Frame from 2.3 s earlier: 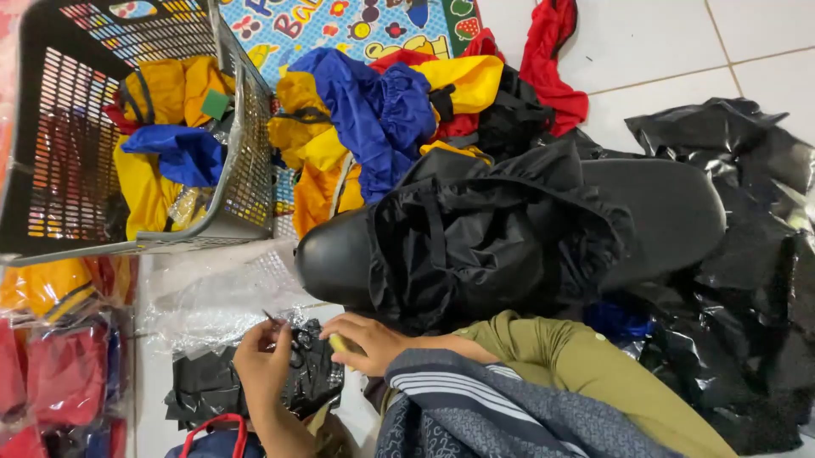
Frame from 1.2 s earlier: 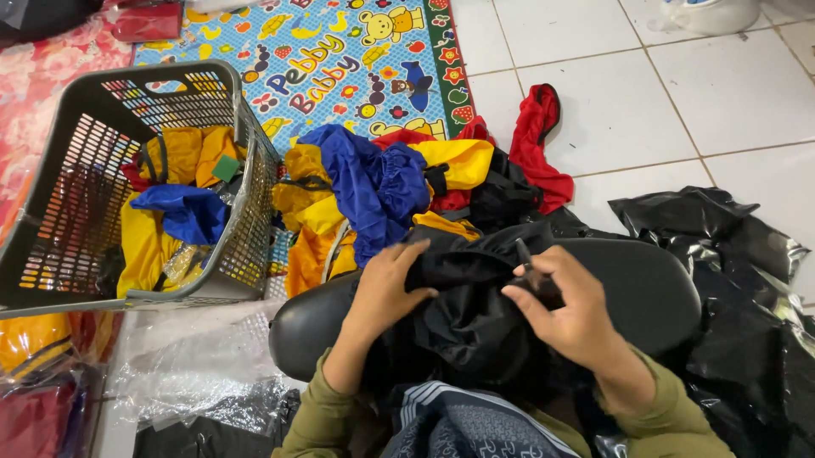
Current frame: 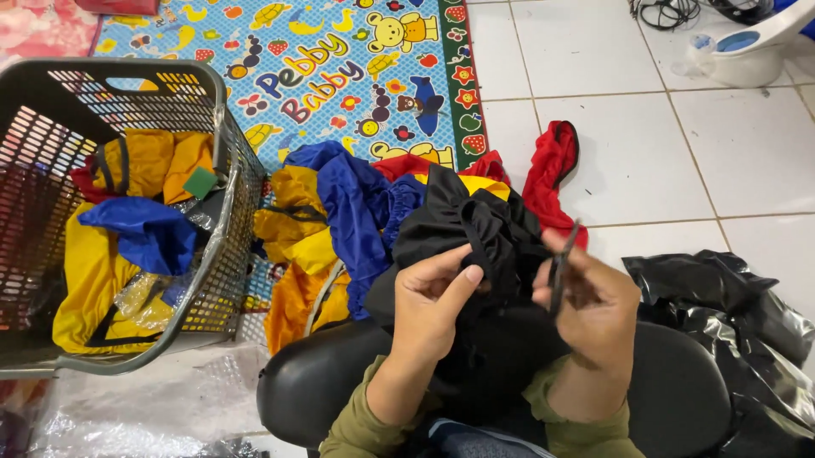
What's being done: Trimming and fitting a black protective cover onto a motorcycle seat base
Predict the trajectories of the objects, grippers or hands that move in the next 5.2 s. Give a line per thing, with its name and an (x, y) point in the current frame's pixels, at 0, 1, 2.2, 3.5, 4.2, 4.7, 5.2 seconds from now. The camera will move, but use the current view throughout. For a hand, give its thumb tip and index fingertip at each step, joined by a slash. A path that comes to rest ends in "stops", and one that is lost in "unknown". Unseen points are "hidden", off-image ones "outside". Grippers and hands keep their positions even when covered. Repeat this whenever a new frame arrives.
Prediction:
black fabric seat cover: (465, 261) (474, 255) (470, 255) (432, 275) (446, 242) (446, 244) (430, 246)
black-handled scissors: (560, 267) (503, 293) (570, 270) (571, 263) (604, 227) (573, 275) (592, 255)
left hand: (481, 270)/(473, 241) (483, 261)/(482, 251) (473, 265)/(473, 259) (482, 272)/(487, 261) (371, 283)/(369, 283) (523, 320)/(530, 289) (415, 249)/(425, 238)
right hand: (522, 293)/(550, 235) (494, 308)/(509, 279) (528, 273)/(550, 253) (509, 278)/(540, 257) (589, 222)/(601, 213) (535, 279)/(547, 250) (529, 266)/(555, 237)

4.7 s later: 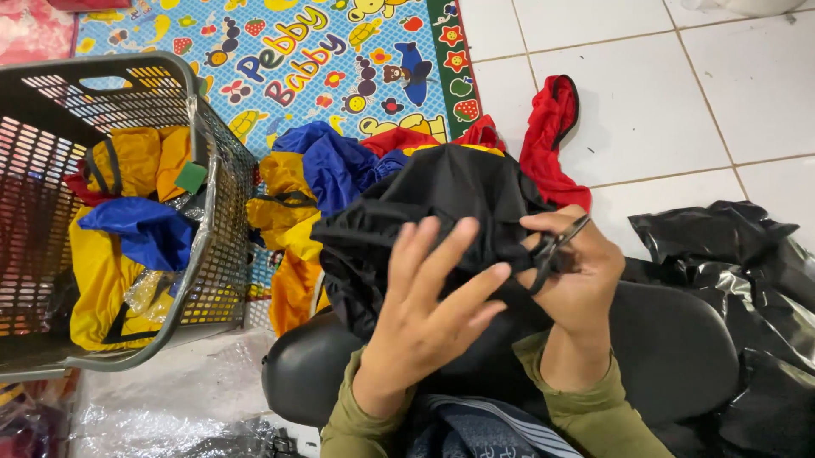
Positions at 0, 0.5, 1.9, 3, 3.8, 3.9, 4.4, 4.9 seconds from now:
black fabric seat cover: (433, 223) (411, 226) (447, 233) (440, 239) (439, 252) (440, 251) (446, 241) (443, 240)
black-handled scissors: (555, 248) (574, 225) (506, 265) (542, 257) (561, 252) (561, 253) (557, 309) (509, 309)
left hand: (501, 300)/(503, 268) (385, 234)/(392, 222) (433, 230)/(427, 260) (465, 280)/(471, 243) (474, 298)/(496, 299) (472, 292)/(494, 295) (467, 282)/(478, 291) (456, 271)/(455, 267)
right hand: (517, 255)/(526, 223) (509, 242)/(536, 209) (456, 284)/(472, 235) (491, 287)/(501, 266) (493, 283)/(509, 258) (494, 278)/(511, 254) (518, 358)/(524, 279) (483, 345)/(504, 304)

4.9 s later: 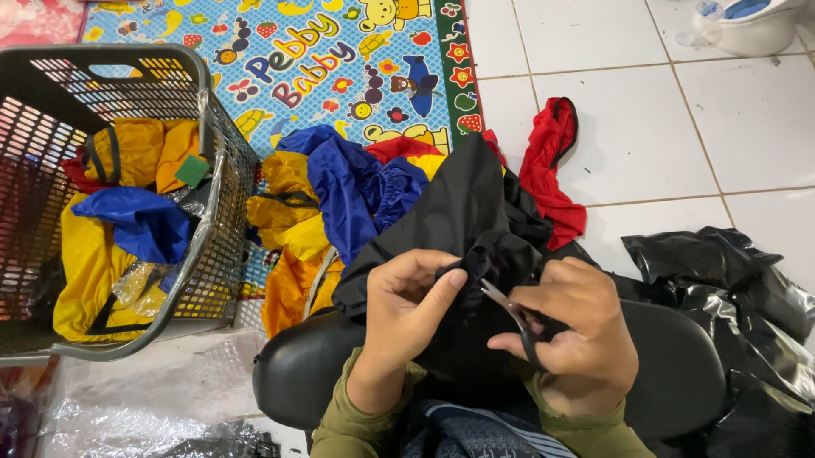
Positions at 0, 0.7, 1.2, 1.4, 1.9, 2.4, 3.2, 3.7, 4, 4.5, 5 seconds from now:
black-handled scissors: (513, 313) (499, 294) (491, 299) (491, 299) (493, 296) (491, 293) (489, 295) (491, 295) (491, 292) (492, 291) (497, 296)
right hand: (486, 347)/(508, 308) (471, 301)/(511, 286) (459, 326)/(502, 301) (460, 318)/(501, 298) (471, 313)/(503, 292) (505, 299)/(505, 289) (457, 339)/(497, 296) (460, 333)/(495, 292) (458, 331)/(494, 295) (473, 308)/(500, 286) (466, 344)/(499, 291)

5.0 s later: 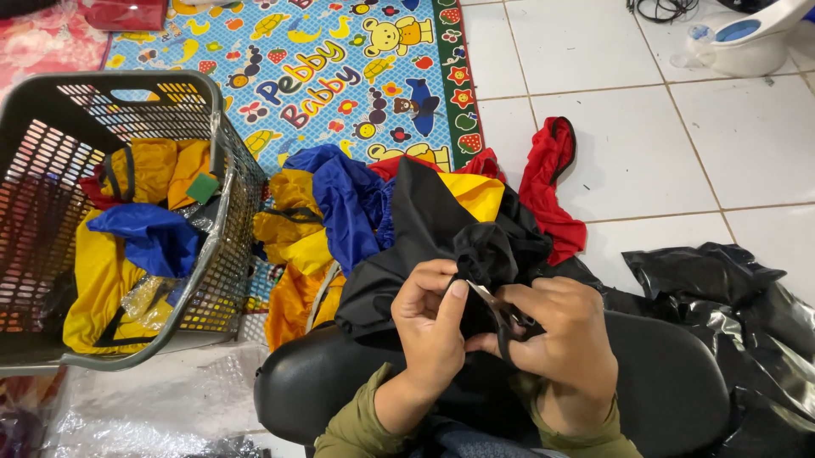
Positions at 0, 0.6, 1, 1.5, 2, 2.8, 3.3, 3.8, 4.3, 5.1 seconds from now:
black fabric seat cover: (441, 249) (439, 250) (440, 250) (444, 250) (455, 257) outside outside outside outside outside
black-handled scissors: (495, 307) (494, 303) (493, 304) (502, 304) (558, 294) outside (672, 445) outside outside outside
left hand: (459, 283)/(456, 288) (469, 285)/(465, 290) (470, 284)/(466, 290) (464, 283)/(460, 290) (470, 286)/(459, 268) outside outside outside outside outside
right hand: (465, 354)/(497, 302) (464, 324)/(499, 301) (495, 311)/(497, 299) (465, 337)/(497, 304) (498, 286)/(533, 261) outside/(684, 448) outside/(670, 433) outside outside outside

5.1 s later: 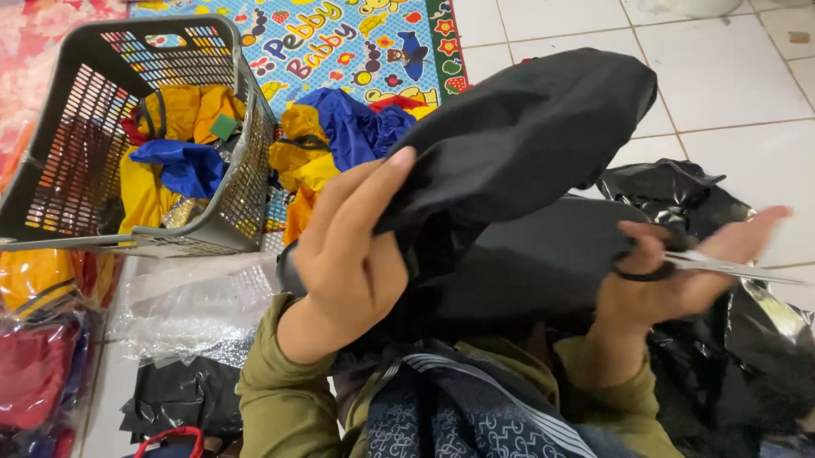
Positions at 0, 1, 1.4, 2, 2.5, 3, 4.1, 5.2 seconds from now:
black fabric seat cover: (509, 153) (527, 230) (614, 270) (409, 280) (437, 272) (476, 294) (486, 293) (468, 275)
black-handled scissors: (681, 261) hidden hidden (479, 240) (525, 225) (623, 242) (609, 236) (600, 211)
left hand: (361, 209)/(394, 159) (438, 322)/(488, 299) (499, 443)/(538, 369) (328, 314)/(304, 286) (406, 232)/(405, 231) (402, 278)/(396, 266) (408, 240)/(383, 270) (361, 249)/(363, 224)
right hand: (660, 238)/(759, 221) (430, 202)/(446, 191) (413, 157)/(417, 135) (465, 250)/(473, 233) (515, 235)/(528, 218) (578, 253)/(601, 233) (573, 253)/(593, 226) (567, 218)/(615, 191)

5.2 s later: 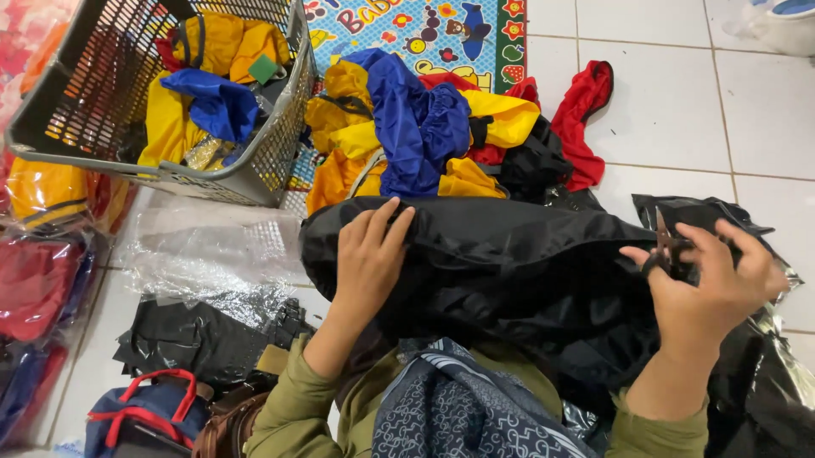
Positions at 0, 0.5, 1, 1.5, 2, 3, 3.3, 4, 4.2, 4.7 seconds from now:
black fabric seat cover: (509, 286) (510, 295) (498, 277) (486, 281) (538, 202) (471, 234) (480, 241) (508, 242) (489, 238) (533, 260)
black-handled scissors: (663, 248) (424, 301) (309, 320) hidden hidden hidden hidden hidden hidden hidden
left hand: (401, 236)/(409, 210) (427, 291)/(450, 281) (314, 318)/(318, 329) (315, 274)/(361, 305) (284, 171)/(305, 151) (304, 223)/(311, 236) (288, 214)/(290, 228) (380, 225)/(365, 207) (473, 255)/(465, 215) (501, 279)/(499, 236)
right hand: (623, 247)/(688, 232) (436, 310)/(441, 307) (616, 273)/(638, 248) (605, 271)/(604, 251) (711, 296)/(730, 276) (440, 297)/(430, 279) (443, 300)/(438, 296) (602, 268)/(604, 263) (575, 273)/(577, 268) (749, 260)/(743, 244)

